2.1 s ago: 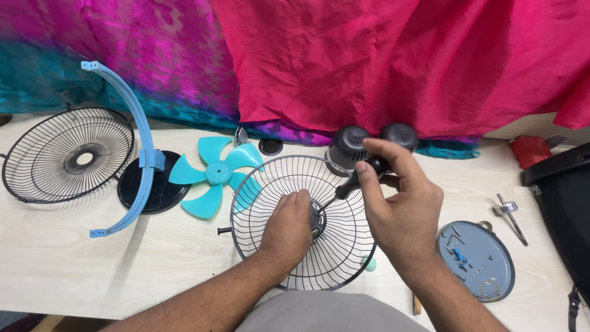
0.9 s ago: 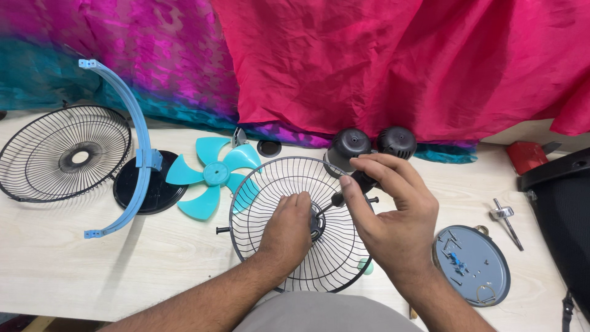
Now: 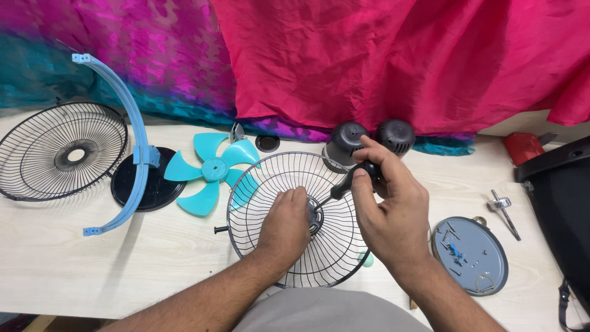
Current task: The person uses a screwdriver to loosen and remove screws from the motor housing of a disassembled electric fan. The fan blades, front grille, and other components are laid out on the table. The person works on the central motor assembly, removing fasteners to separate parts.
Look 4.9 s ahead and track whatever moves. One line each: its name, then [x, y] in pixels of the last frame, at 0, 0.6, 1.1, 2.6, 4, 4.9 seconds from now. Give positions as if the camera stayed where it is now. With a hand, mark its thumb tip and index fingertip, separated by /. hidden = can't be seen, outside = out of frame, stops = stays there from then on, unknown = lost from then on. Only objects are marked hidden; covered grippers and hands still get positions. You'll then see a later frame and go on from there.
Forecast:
black-handled screwdriver: [345, 186] [342, 184] [343, 184] [341, 183] [346, 182] [396, 171]
right hand: [356, 170]/[356, 154] [350, 174]/[349, 147] [356, 174]/[350, 144] [355, 175]/[354, 146] [360, 169]/[363, 144] [420, 141]/[431, 113]

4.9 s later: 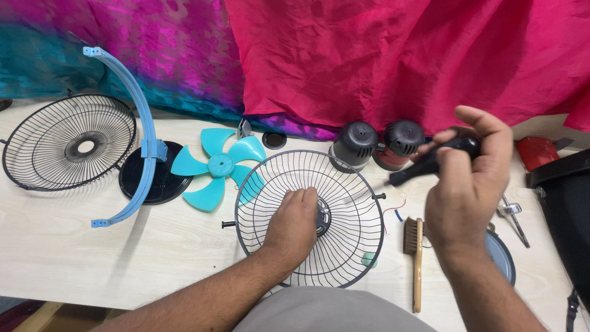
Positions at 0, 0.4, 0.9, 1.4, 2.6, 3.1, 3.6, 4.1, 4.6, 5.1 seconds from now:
black-handled screwdriver: [410, 172] [410, 272] [394, 277] [401, 273] [399, 215] [392, 228] [385, 242] [378, 256] [339, 261] [395, 253]
black wire fan grille with motor: [310, 219] [308, 221] [302, 223] [317, 217] [328, 224] [332, 225] [334, 218] [319, 213] [316, 226] [288, 230]
left hand: [307, 216]/[312, 207] [309, 217]/[308, 206] [295, 208]/[297, 205] [250, 193]/[230, 189] [269, 208]/[269, 199] [276, 209]/[276, 202] [269, 200]/[289, 216] [289, 186]/[306, 191] [314, 215]/[306, 175] [305, 223]/[300, 189]
right hand: [438, 143]/[450, 114] [356, 220]/[371, 229] [357, 223]/[352, 230] [372, 221]/[366, 227] [360, 212]/[380, 196] [326, 231]/[328, 227] [339, 211]/[341, 207] [339, 208]/[338, 208] [312, 222]/[309, 221] [413, 197]/[407, 205]

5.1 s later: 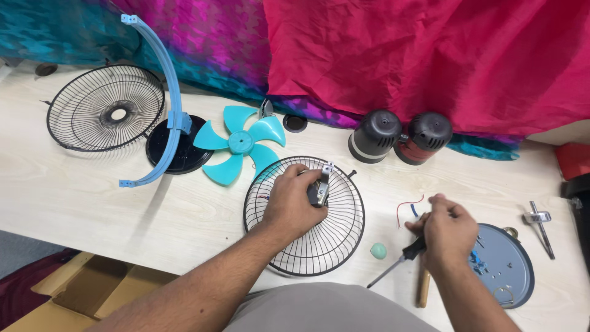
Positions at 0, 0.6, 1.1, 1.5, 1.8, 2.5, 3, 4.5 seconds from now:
black-handled screwdriver: [412, 251] [388, 176] [377, 175] [378, 174] [378, 175] [376, 173] [370, 178] [385, 191]
black wire fan grille with motor: [304, 215] [315, 222] [316, 222] stops
left hand: [322, 210]/[320, 175] [345, 227]/[327, 186] [351, 226]/[335, 189] [353, 228]/[337, 190] [355, 229]/[340, 190] [347, 236]/[346, 193] [348, 235]/[349, 194] [349, 234]/[331, 170]
right hand: [437, 195]/[430, 203] [400, 152]/[421, 132] [384, 155]/[403, 138] [384, 154]/[401, 138] [385, 154]/[401, 137] [372, 152]/[385, 123] [373, 169]/[381, 120] [404, 173]/[415, 158]

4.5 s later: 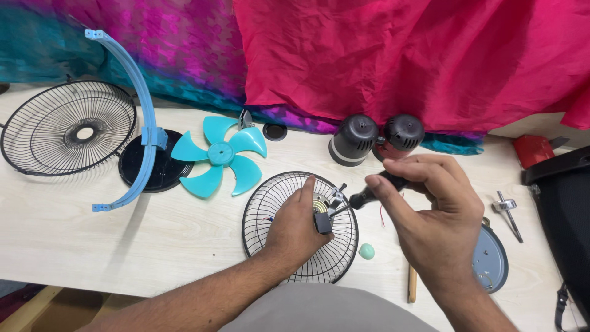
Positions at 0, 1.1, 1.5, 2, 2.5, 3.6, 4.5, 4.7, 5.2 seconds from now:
left hand: [331, 239]/[308, 177] [331, 243]/[316, 188] [330, 244]/[314, 189] [333, 236]/[309, 184] [332, 238]/[311, 186] [330, 242]/[316, 189] stops
right hand: [380, 178]/[389, 162] [378, 174]/[380, 146] [376, 178]/[381, 154] [385, 180]/[390, 147] [372, 172]/[374, 146] [389, 177]/[387, 148] [391, 176]/[393, 147] [377, 177]/[386, 152] [375, 174]/[380, 146]

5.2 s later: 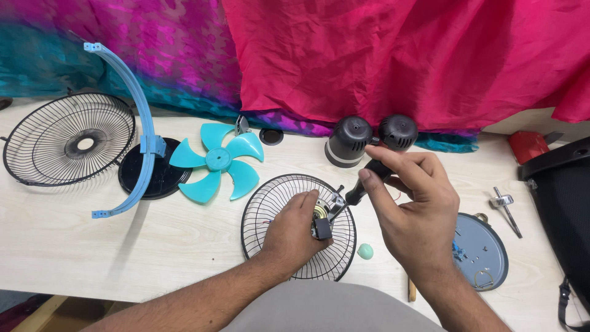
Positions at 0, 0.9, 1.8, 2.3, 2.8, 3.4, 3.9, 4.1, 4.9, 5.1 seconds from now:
black-handled screwdriver: [359, 190] [348, 187] [350, 187] [347, 187] [349, 189] [349, 186] [352, 187] [351, 185] [345, 186] [346, 184]
left hand: [329, 244]/[313, 190] [326, 242]/[314, 193] [318, 235]/[322, 187] [318, 236]/[323, 189] [318, 236]/[322, 191] [319, 236]/[322, 190] [335, 232]/[320, 186] [331, 226]/[321, 185] [327, 225]/[318, 182] [326, 224]/[318, 182]
right hand: [366, 176]/[369, 148] [360, 171]/[355, 147] [354, 172]/[356, 146] [349, 166]/[354, 144] [356, 171]/[362, 145] [367, 168]/[360, 142] [363, 166]/[370, 142] [361, 168]/[364, 145] [350, 173]/[354, 141] [359, 171]/[357, 136]

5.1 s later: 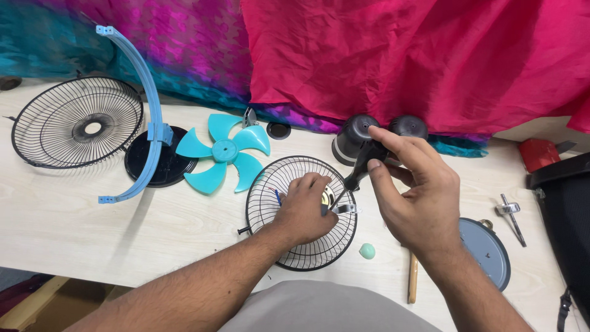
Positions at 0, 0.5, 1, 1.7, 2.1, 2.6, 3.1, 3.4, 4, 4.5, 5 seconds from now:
black-handled screwdriver: [356, 176] [358, 175] [357, 176] [356, 175] [357, 173] [357, 175] [346, 183] [347, 176] [343, 182] [341, 177] [355, 180]
black wire fan grille with motor: [301, 213] [301, 213] [299, 211] [301, 210] [301, 211] [301, 209] [297, 208] [290, 207] [290, 204] [297, 203] [309, 207]
left hand: [331, 218]/[325, 177] [332, 220]/[324, 178] [328, 218]/[329, 198] [331, 222]/[327, 207] [332, 220]/[327, 210] [331, 217]/[327, 207] [331, 217]/[327, 208] [327, 216]/[323, 208] [330, 216]/[326, 210] [331, 220]/[328, 208] [338, 224]/[335, 212]
right hand: [369, 164]/[369, 128] [373, 164]/[370, 132] [370, 157]/[371, 137] [362, 161]/[371, 135] [365, 157]/[373, 129] [363, 158]/[372, 139] [353, 168]/[368, 147] [365, 163]/[377, 132] [353, 164]/[369, 146] [355, 162]/[373, 142] [369, 161]/[381, 140]

